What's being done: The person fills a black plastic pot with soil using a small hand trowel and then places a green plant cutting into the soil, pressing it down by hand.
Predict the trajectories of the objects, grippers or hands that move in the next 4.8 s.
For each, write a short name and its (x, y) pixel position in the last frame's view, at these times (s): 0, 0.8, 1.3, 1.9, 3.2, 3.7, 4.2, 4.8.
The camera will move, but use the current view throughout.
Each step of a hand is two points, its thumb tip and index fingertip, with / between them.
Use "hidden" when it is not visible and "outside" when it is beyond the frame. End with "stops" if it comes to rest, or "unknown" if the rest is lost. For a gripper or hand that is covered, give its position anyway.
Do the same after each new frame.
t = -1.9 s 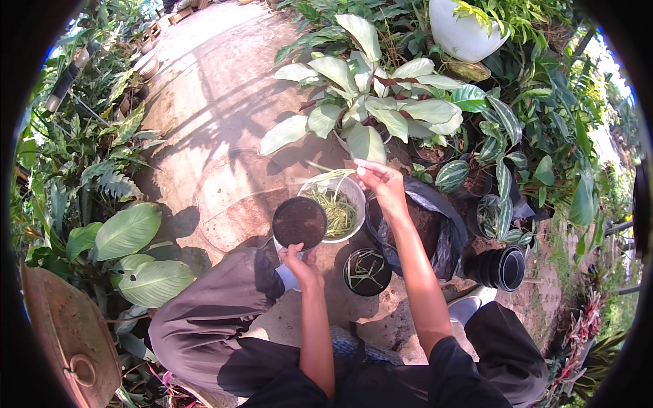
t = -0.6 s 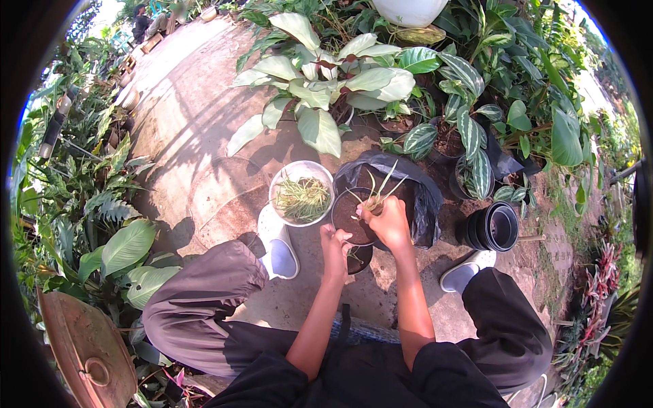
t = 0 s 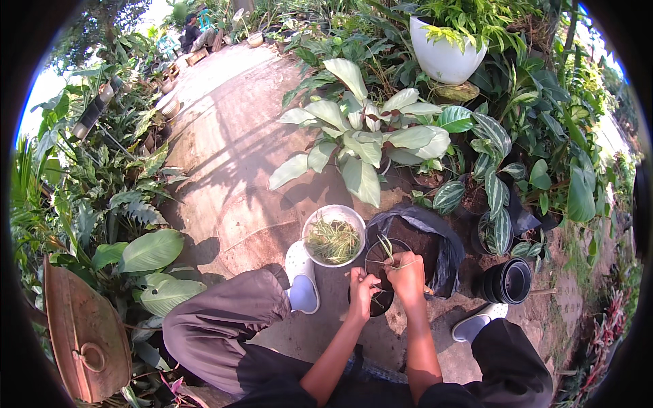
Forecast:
green plant cutting with thin leaves: (391, 259) (402, 261) (394, 262) (399, 261) (396, 266) (403, 265) stops

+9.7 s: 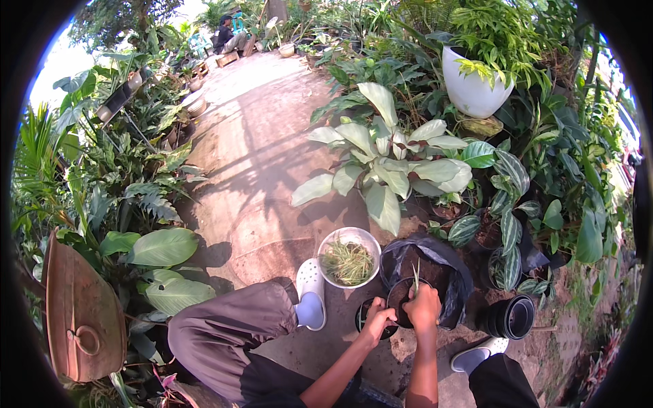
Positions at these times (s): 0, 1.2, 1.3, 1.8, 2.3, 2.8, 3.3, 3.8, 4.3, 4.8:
black plastic pot filled with soil: (409, 302) (413, 302) (414, 303) (412, 304) (413, 305) (407, 299) (397, 289) (367, 277) (368, 278) (360, 277)
green plant cutting with thin leaves: (416, 286) (419, 287) (419, 287) (419, 288) (418, 290) (412, 289) (399, 287) (369, 277) (370, 279) (360, 278)
left hand: (395, 314)/(384, 307) (398, 315)/(387, 309) (398, 315)/(387, 308) (396, 316)/(386, 309) (396, 316)/(386, 310) (391, 314)/(383, 305) (381, 307)/(374, 293) (357, 301)/(349, 276) (357, 300)/(348, 276) (347, 300)/(347, 281)
right hand: (410, 304)/(413, 297) (415, 304)/(417, 297) (414, 304)/(416, 297) (414, 306)/(416, 299) (413, 307)/(416, 301) (411, 304)/(412, 294) (405, 301)/(407, 283) (447, 282)/(446, 273) (452, 295)/(453, 272) (421, 307)/(426, 297)

